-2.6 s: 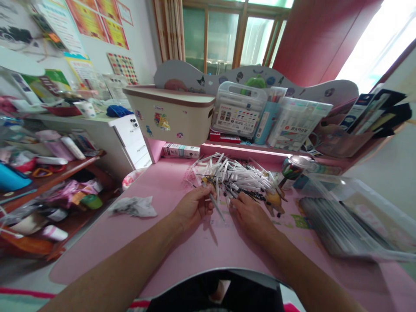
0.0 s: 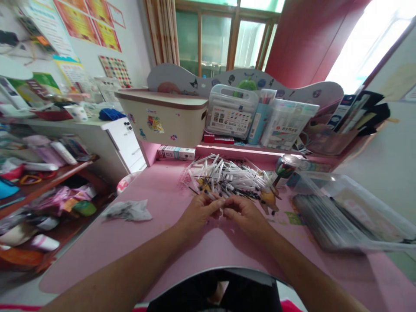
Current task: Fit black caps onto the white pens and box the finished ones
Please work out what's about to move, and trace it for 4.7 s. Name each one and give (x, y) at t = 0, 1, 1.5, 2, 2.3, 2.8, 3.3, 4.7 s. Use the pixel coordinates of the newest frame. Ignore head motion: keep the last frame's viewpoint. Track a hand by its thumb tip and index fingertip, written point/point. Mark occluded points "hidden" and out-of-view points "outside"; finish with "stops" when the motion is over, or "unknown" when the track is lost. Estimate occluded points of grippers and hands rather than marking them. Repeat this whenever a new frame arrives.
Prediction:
white pen: (221, 204) (324, 182) hidden hidden hidden hidden hidden hidden
left hand: (225, 200)/(221, 203) (218, 199)/(215, 189) (218, 201)/(217, 191) (217, 200)/(217, 191) (217, 197)/(216, 192) (218, 198)/(217, 196) stops
right hand: (226, 211)/(221, 211) (329, 198)/(314, 176) unknown

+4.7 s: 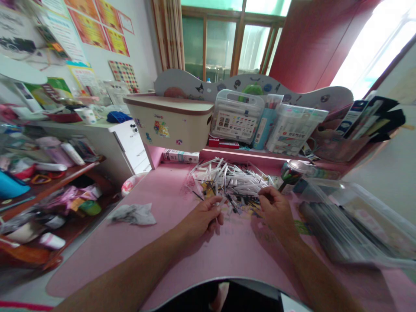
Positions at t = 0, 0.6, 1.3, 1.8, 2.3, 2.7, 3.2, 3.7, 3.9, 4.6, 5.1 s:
white pen: (216, 217) (218, 213) (222, 212) (220, 213) (223, 214) (227, 214) (228, 214) (229, 217) stops
left hand: (224, 207)/(224, 201) (225, 210)/(225, 202) (226, 213)/(230, 202) (224, 206)/(229, 196) (228, 212)/(230, 205) (230, 216)/(233, 211) (229, 220)/(233, 214) (231, 225)/(236, 224) (230, 223)/(234, 223) (231, 225)/(235, 226) (231, 226)/(235, 225)
right hand: (259, 197)/(258, 197) (266, 198)/(267, 196) (247, 200)/(241, 198) (235, 212)/(232, 214) (239, 205)/(239, 204) (237, 208)/(235, 204) (237, 210)/(234, 207) (236, 207)/(240, 222) (237, 210)/(235, 208) (237, 209)/(241, 220) (238, 207)/(239, 217)

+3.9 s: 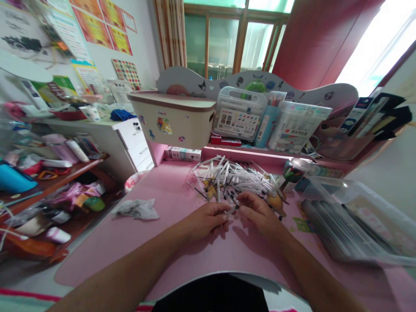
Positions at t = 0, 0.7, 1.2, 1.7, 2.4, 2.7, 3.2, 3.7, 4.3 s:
white pen: (229, 213) (230, 214) (231, 213) (231, 213) (231, 212) (226, 211) (211, 202) (215, 195) (222, 199)
left hand: (231, 219)/(236, 219) (233, 221)/(237, 222) (232, 222)/(237, 221) (233, 222)/(235, 223) (230, 222)/(232, 221) (231, 215)/(231, 212) (218, 188)/(217, 188) (211, 184)/(209, 187) (215, 192)/(213, 193)
right hand: (239, 206)/(236, 204) (239, 206)/(243, 216) (240, 203)/(240, 213) (238, 204)/(242, 215) (236, 205)/(244, 217) (240, 199)/(241, 212) (233, 213)/(229, 216) (235, 206)/(230, 209) (236, 206)/(236, 206)

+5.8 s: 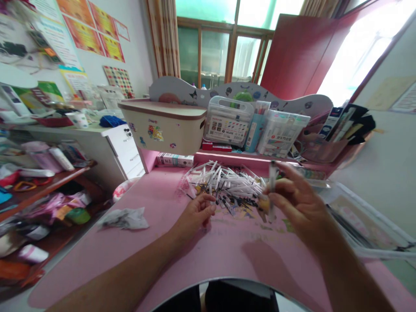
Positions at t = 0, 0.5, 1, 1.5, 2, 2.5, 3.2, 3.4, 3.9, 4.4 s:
white pen: (272, 186) (338, 196) hidden hidden hidden hidden hidden hidden hidden hidden
thin black pen refill: hidden hidden hidden hidden hidden hidden hidden hidden (243, 193) (251, 199)
left hand: (217, 206)/(214, 201) (218, 208)/(216, 205) (219, 209)/(216, 207) (221, 210)/(218, 208) (220, 210)/(216, 209) (219, 209)/(216, 208) (214, 200)/(213, 206) (212, 199)/(213, 208) (207, 198)/(207, 199) (205, 197)/(207, 198)
right hand: (271, 195)/(273, 165) (333, 189)/(326, 173) (309, 206)/(303, 196) (290, 190)/(284, 185) (252, 198)/(247, 196) (256, 192)/(258, 194) (245, 201)/(242, 202) (246, 206)/(244, 206) (243, 200)/(242, 195) (235, 202)/(236, 200)

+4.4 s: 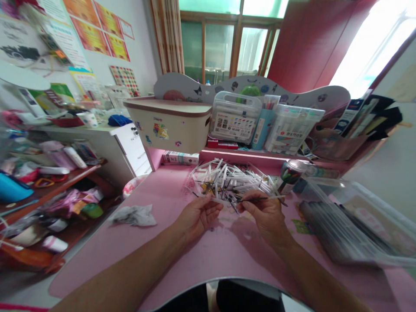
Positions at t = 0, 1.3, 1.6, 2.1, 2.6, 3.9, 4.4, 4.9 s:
left hand: (211, 196)/(213, 196) (211, 196)/(207, 188) (213, 199)/(212, 195) (214, 200)/(213, 196) (217, 200)/(207, 189) (216, 197)/(214, 198) (219, 198)/(217, 199) (220, 197)/(218, 199)
right hand: (242, 202)/(244, 200) (236, 210)/(235, 209) (236, 210)/(234, 209) (229, 206)/(229, 208) (240, 213)/(242, 210) (235, 204)/(237, 207) (238, 207)/(237, 208) (239, 206)/(239, 211)

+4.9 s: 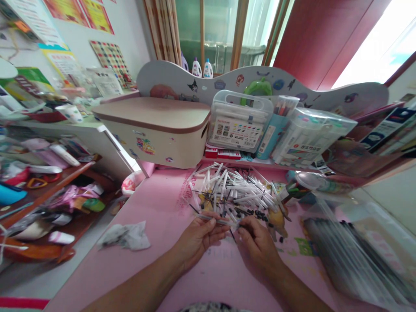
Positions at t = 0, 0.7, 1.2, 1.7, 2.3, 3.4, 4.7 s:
white pen: (217, 220) (219, 221) (219, 223) (214, 218) (209, 215) (230, 213) (229, 217)
left hand: (219, 219)/(217, 219) (220, 220)/(218, 220) (220, 221)/(218, 221) (210, 213)/(210, 213) (206, 212)/(206, 211) (228, 221)/(233, 224) (229, 225)/(238, 225)
right hand: (239, 229)/(239, 233) (239, 227)/(243, 240) (240, 229)/(243, 242) (244, 222)/(242, 226) (237, 198)/(235, 194) (239, 201)/(237, 203) (233, 209)/(234, 212)

